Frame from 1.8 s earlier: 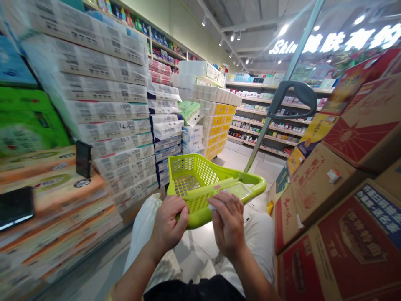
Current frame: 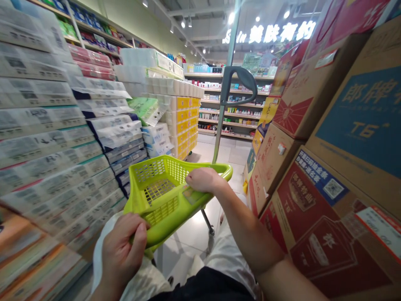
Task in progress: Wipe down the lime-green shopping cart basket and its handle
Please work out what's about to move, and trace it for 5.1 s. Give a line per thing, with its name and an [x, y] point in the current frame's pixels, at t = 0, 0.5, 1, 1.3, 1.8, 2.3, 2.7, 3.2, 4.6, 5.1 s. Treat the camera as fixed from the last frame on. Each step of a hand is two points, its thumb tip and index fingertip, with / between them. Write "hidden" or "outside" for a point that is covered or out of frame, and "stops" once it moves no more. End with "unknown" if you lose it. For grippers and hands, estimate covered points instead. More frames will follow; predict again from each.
white wipe: [187, 178] [189, 176] [181, 197] [195, 190] [208, 183] [194, 191] [170, 213] [189, 200] [197, 192] [173, 200]
right hand: [186, 178]/[191, 186] [188, 176]/[190, 185] [184, 198]/[176, 194] [198, 192]/[191, 185] [209, 184]/[202, 178] [198, 192]/[191, 187] [158, 234]/[148, 224] [190, 202]/[183, 195] [194, 193]/[188, 189] [175, 199]/[169, 200]

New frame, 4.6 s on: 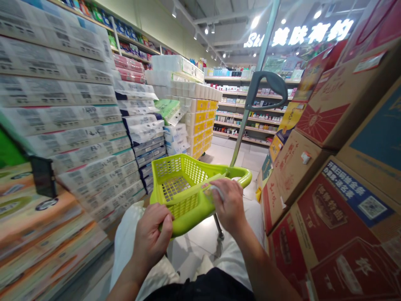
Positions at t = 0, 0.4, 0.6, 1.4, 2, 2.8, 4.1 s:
white wipe: [216, 191] [194, 195] [210, 179] [211, 178] [187, 215] [199, 204] [226, 183]
left hand: [169, 215]/[171, 229] [169, 214]/[170, 229] [169, 215]/[171, 230] [169, 216]/[172, 230] [171, 216]/[174, 231] [170, 216]/[172, 230] [144, 211]/[155, 212]
right hand: [214, 191]/[208, 187] [196, 194]/[191, 194] [211, 178]/[209, 184] [210, 178]/[212, 187] [185, 217]/[182, 217] [206, 204]/[196, 198] [228, 181]/[221, 182]

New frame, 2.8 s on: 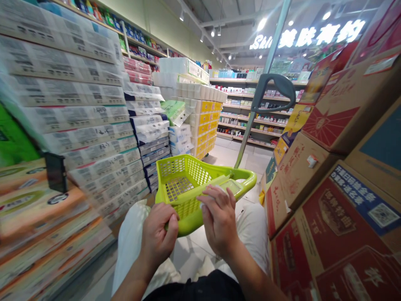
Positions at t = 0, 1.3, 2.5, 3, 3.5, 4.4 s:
white wipe: [202, 204] [230, 184] [215, 197] [215, 199] [237, 197] [209, 204]
left hand: [174, 214]/[176, 228] [150, 209]/[160, 210] [196, 193]/[196, 196] [200, 195]/[198, 197] [194, 194]/[195, 192] [193, 192]/[196, 190]
right hand: [210, 204]/[200, 197] [232, 182]/[225, 183] [217, 195]/[215, 202] [220, 197]/[215, 200] [242, 193]/[233, 188] [207, 202]/[208, 205]

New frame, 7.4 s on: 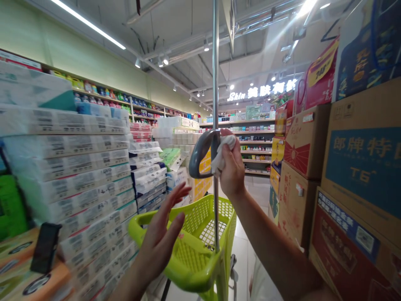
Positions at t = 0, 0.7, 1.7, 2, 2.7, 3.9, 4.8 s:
lime-green shopping cart: [199, 232] [199, 232] [193, 249] [197, 238] [190, 240] [198, 243] [200, 232]
white wipe: [222, 154] [203, 132] [207, 204] [206, 247] [205, 172] [192, 218] [207, 240]
left hand: [183, 213]/[182, 186] [183, 183]/[189, 172] [184, 188]/[185, 170] [202, 220]/[202, 201] [176, 201]/[168, 170] [170, 207]/[162, 166] [202, 244]/[205, 230]
right hand: [225, 148]/[224, 131] [204, 134]/[194, 117] [205, 198]/[204, 194] [205, 243]/[203, 227] [204, 173]/[212, 154] [195, 228]/[181, 223] [211, 244]/[204, 237]

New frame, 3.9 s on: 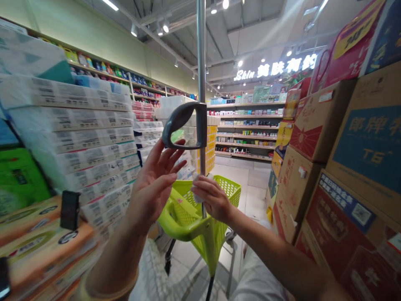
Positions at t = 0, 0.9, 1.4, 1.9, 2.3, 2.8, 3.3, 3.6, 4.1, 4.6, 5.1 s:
lime-green shopping cart: [204, 209] [204, 202] [199, 204] [196, 207] [195, 208] [196, 208] [196, 208] [195, 208] stops
white wipe: [198, 189] [209, 210] [204, 217] [202, 219] [197, 226] [203, 206] [192, 226] [204, 214] [200, 215] [193, 220] [181, 230]
left hand: [180, 174]/[171, 136] [206, 212]/[208, 201] [199, 217]/[197, 220] [194, 223]/[192, 226] [194, 222]/[191, 226] [191, 217]/[187, 215] [191, 218]/[187, 223] [189, 219]/[187, 221] [186, 219]/[182, 223] [182, 221]/[179, 224] [179, 222]/[176, 227]
right hand: [201, 197]/[188, 192] [213, 214]/[206, 208] [201, 229]/[202, 204] [194, 234]/[191, 234] [201, 231]/[191, 214] [202, 213]/[198, 204] [193, 232]/[187, 223] [203, 217]/[197, 215] [199, 214]/[195, 219] [195, 219]/[190, 221] [184, 233]/[174, 225]

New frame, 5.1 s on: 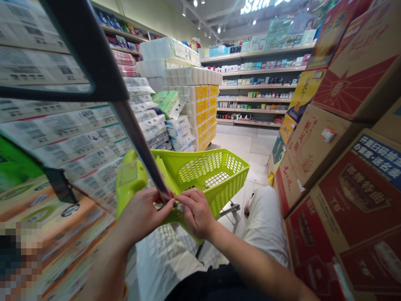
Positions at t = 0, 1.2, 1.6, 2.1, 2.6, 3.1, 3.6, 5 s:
lime-green shopping cart: [190, 182] [196, 183] [199, 182] [197, 181] stops
white wipe: [180, 206] [190, 200] [205, 192] [222, 188] [220, 188] [211, 191] [201, 193] [217, 183]
left hand: [176, 200]/[174, 204] [175, 200]/[172, 204] [164, 197]/[139, 179] [195, 207]/[198, 196] [192, 205]/[196, 197] [190, 204]/[194, 197] [189, 202]/[193, 196] [190, 199]/[192, 197]
right hand: [183, 209]/[172, 200] [190, 207]/[181, 195] [205, 195]/[199, 188] [221, 189]/[216, 185] [220, 189]/[214, 187] [212, 192]/[207, 190] [202, 196]/[196, 190] [217, 181]/[218, 190]

